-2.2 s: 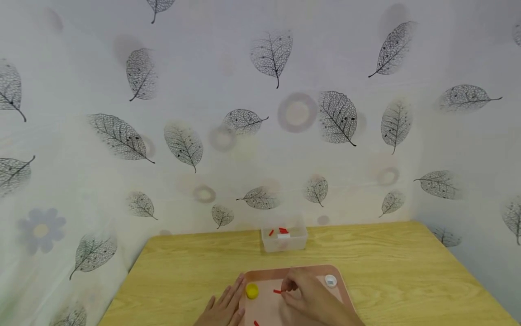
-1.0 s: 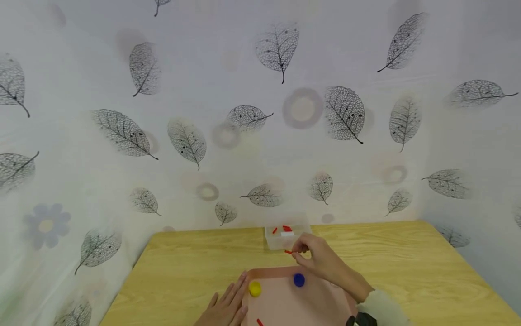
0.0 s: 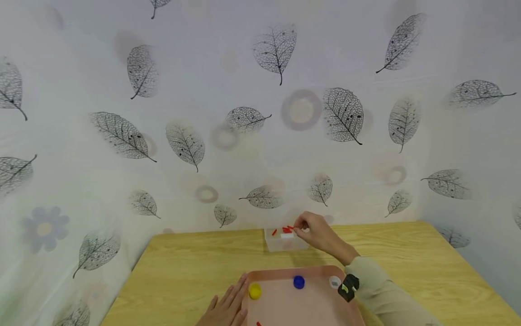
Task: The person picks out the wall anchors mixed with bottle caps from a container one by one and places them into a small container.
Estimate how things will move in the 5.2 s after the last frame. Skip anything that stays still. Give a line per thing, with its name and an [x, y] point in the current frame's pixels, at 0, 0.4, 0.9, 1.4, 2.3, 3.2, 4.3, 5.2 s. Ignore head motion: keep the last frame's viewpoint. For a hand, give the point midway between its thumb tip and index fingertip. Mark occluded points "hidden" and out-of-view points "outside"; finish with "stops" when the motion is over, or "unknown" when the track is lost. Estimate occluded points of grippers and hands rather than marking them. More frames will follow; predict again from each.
right hand: [294, 230] [292, 230] [289, 231] [290, 231] [290, 230] [293, 245] [275, 287] [264, 320]

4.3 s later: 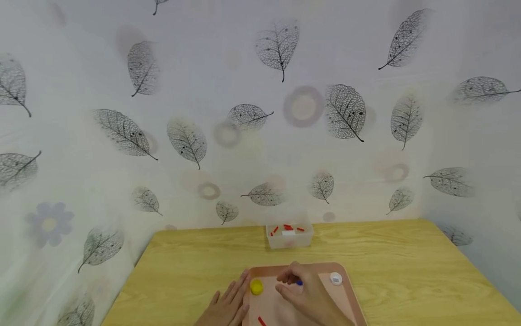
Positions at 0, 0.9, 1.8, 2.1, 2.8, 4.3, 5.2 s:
red wall anchor: [262, 321] [262, 321] [261, 323] [261, 323] [267, 316] [287, 266] [288, 229]
right hand: [277, 284] [265, 315] [264, 325] outside [270, 319] [292, 271] [291, 232]

